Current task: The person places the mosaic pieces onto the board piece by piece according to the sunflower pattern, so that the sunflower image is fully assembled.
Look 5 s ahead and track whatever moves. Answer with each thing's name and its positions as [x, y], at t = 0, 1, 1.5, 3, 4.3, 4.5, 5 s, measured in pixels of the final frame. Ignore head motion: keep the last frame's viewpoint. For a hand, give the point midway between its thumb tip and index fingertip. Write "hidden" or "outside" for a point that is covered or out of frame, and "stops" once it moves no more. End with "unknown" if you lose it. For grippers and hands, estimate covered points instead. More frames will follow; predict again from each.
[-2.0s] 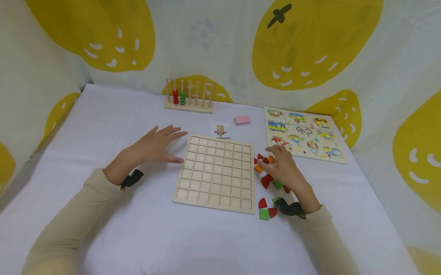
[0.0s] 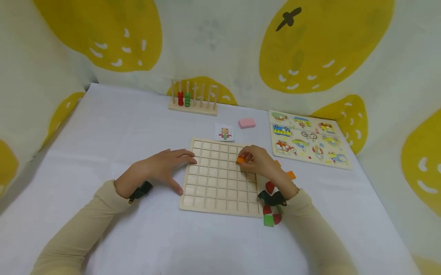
orange square tile: [241, 160] [223, 155] stops
red triangle tile: hidden hidden hidden [260, 164] [253, 160] [246, 159] [234, 157]
right hand: [244, 162] [227, 157] [228, 158] [264, 166] [256, 159] [249, 159] [237, 159]

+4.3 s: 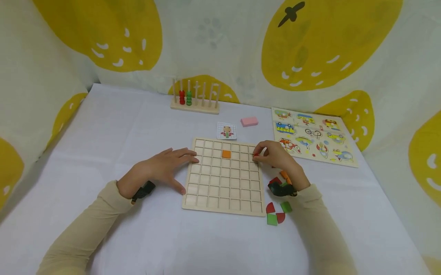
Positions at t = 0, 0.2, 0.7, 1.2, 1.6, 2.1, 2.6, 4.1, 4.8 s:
red triangle tile: [256, 159] [248, 158] [236, 156] stops
red triangle tile: hidden hidden hidden hidden hidden hidden [271, 160] [246, 155] [219, 154]
right hand: [258, 158] [251, 157] [239, 157] [238, 158] [239, 158] [257, 156] [272, 161] [249, 157] [222, 157]

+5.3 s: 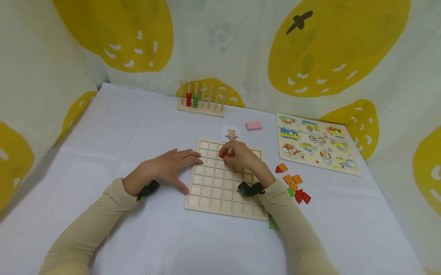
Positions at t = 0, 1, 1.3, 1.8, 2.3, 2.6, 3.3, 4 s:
orange round tile: hidden hidden hidden hidden [293, 185] [293, 185] [282, 178] [274, 177]
orange square tile: [287, 179] [287, 179] [287, 179] [287, 179] [287, 179] [287, 177] [276, 171] hidden
right hand: [226, 157] [249, 159] [265, 162] [282, 173] [296, 185] [296, 186] [285, 181] [277, 180]

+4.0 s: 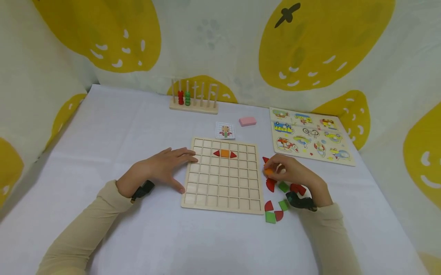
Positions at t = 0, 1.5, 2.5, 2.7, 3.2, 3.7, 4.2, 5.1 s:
orange round tile: [268, 172] [226, 162] stops
orange square tile: hidden hidden hidden hidden hidden [267, 165] [267, 166] [252, 166]
right hand: [271, 174] [229, 167] [235, 163] [244, 162] [264, 162] [270, 167] [270, 169] [254, 169]

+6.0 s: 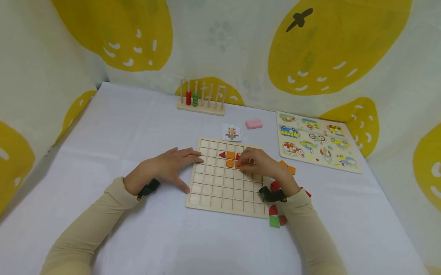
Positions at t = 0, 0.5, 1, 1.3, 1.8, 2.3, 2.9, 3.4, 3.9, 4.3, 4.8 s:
orange square tile: [283, 163] [283, 163] [283, 163] [283, 164] [282, 165] [271, 166] [269, 167] [256, 168] [235, 164] [224, 164] [220, 162]
right hand: [243, 169] [249, 168] [273, 165] [282, 165] [286, 169] [276, 169] [275, 170] [260, 170] [238, 166] [226, 166] [223, 165]

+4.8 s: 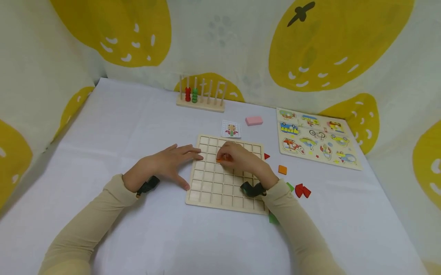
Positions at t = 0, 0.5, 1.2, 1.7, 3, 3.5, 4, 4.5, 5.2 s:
orange square tile: [283, 170] [283, 170] [283, 170] [283, 170] [274, 167] [256, 167] [236, 171] [230, 170] [230, 170]
right hand: [223, 163] [228, 163] [263, 163] [279, 167] [276, 169] [258, 170] [236, 175] [235, 175] [247, 163]

